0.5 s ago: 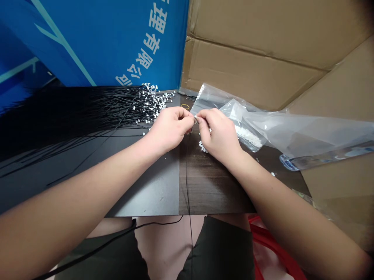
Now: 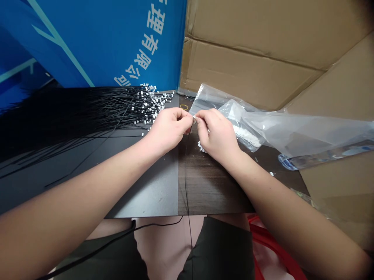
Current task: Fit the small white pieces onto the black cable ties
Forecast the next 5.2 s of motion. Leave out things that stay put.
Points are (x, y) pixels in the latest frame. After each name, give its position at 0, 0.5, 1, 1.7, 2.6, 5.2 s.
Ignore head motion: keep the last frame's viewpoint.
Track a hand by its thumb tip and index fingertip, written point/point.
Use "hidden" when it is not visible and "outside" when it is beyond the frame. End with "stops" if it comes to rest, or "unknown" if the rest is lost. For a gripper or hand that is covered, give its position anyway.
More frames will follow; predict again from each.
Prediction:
black cable tie: (186, 194) (188, 195) (183, 195) (174, 194) (173, 195) hidden
right hand: (199, 120)/(194, 123) (200, 120)/(195, 122) (200, 121)/(194, 124) (200, 119)/(196, 122) (198, 121)/(194, 123) (175, 99)/(177, 106)

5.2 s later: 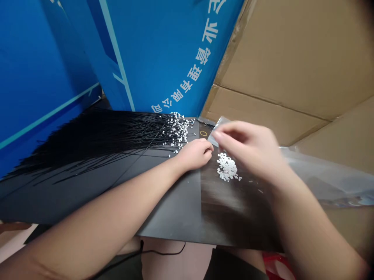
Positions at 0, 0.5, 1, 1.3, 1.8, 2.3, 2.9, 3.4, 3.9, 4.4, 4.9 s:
black cable tie: hidden hidden hidden hidden hidden hidden hidden hidden (261, 120) (196, 205) (194, 207)
left hand: (209, 152)/(212, 154) (208, 152)/(212, 154) (209, 152)/(212, 154) (210, 152)/(211, 155) (209, 153)/(212, 155) (210, 152)/(211, 154) (210, 152)/(211, 154) (209, 151)/(211, 153) (192, 115)/(193, 122) (220, 140)/(216, 146) (216, 143)/(214, 146)
right hand: (215, 138)/(213, 141) (211, 129)/(211, 128) (213, 132)/(211, 129) (215, 130)/(211, 128) (217, 131)/(211, 131) (207, 131)/(209, 130) (210, 124)/(210, 126) (220, 106)/(217, 108) (247, 96)/(247, 99) (214, 136)/(216, 138) (233, 137)/(233, 141)

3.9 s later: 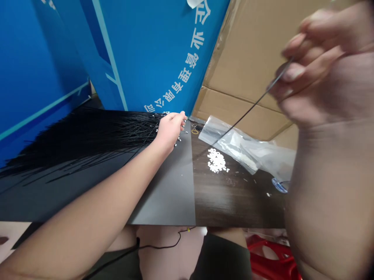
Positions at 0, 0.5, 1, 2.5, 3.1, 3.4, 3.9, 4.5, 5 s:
black cable tie: (243, 117) (190, 193) (188, 197) (189, 201) (191, 197) (192, 196) (208, 199) (209, 203) (212, 201)
left hand: (184, 113)/(185, 120) (210, 135)/(206, 141) (206, 138)/(205, 141) (211, 144)/(209, 147) (220, 149)/(217, 152) (219, 147)/(218, 150) (224, 147)/(217, 152) (211, 155)/(209, 156) (210, 155)/(207, 157)
right hand: (230, 96)/(231, 99) (204, 131)/(205, 133) (220, 133)/(221, 136) (212, 136)/(213, 136) (217, 140)/(213, 138) (218, 138)/(217, 139) (218, 136)/(220, 138) (224, 136)/(224, 138) (228, 136)/(225, 138)

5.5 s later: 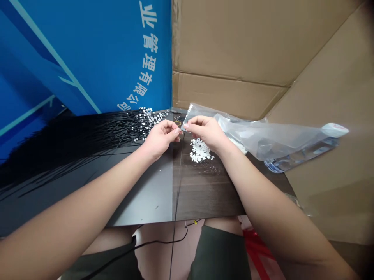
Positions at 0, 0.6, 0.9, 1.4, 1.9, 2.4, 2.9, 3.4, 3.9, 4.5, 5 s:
black cable tie: (177, 198) (176, 196) (176, 196) (177, 196) (179, 192) (181, 193) (181, 193) (181, 194) (184, 194) (188, 194) (190, 192)
left hand: (183, 130)/(176, 130) (182, 131)/(179, 128) (180, 128)/(177, 126) (181, 128)/(177, 128) (180, 128)/(176, 129) (181, 131)/(177, 129) (180, 126)/(178, 131) (176, 125)/(173, 130) (176, 128)/(170, 133) stops
right hand: (183, 126)/(188, 129) (181, 129)/(183, 131) (180, 130)/(183, 133) (179, 131)/(179, 132) (180, 130)/(181, 133) (178, 130)/(179, 133) (181, 128)/(183, 130) (176, 130)/(180, 132) (172, 134)/(175, 137) (174, 135)/(177, 139) (175, 135)/(175, 136)

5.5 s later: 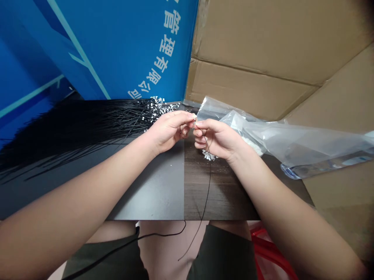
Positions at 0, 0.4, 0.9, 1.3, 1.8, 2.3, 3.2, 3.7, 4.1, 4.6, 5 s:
black cable tie: (209, 188) (202, 189) (202, 191) (203, 191) (200, 192) (217, 188) (230, 182) stops
right hand: (195, 125)/(197, 129) (192, 120)/(193, 125) (190, 122)/(191, 128) (188, 124)/(191, 129) (185, 128)/(187, 132) (193, 126)/(193, 129) (193, 126)/(193, 129) (195, 125)/(194, 127) stops

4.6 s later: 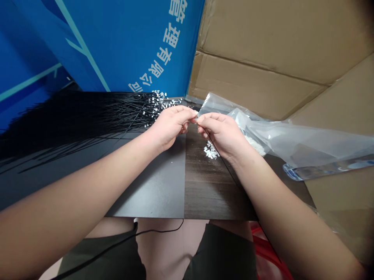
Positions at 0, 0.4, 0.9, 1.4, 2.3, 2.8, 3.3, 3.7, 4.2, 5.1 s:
black cable tie: (235, 182) (235, 182) (232, 182) (227, 186) (203, 192) (197, 193) (192, 194) (183, 193) (180, 194) (172, 192)
left hand: (198, 115)/(195, 120) (199, 116)/(195, 119) (198, 117)/(194, 120) (196, 117)/(191, 121) (201, 120)/(196, 126) stops
right hand: (198, 124)/(200, 125) (197, 123)/(200, 125) (198, 123)/(199, 125) (200, 115)/(198, 115) (204, 115)/(201, 118) stops

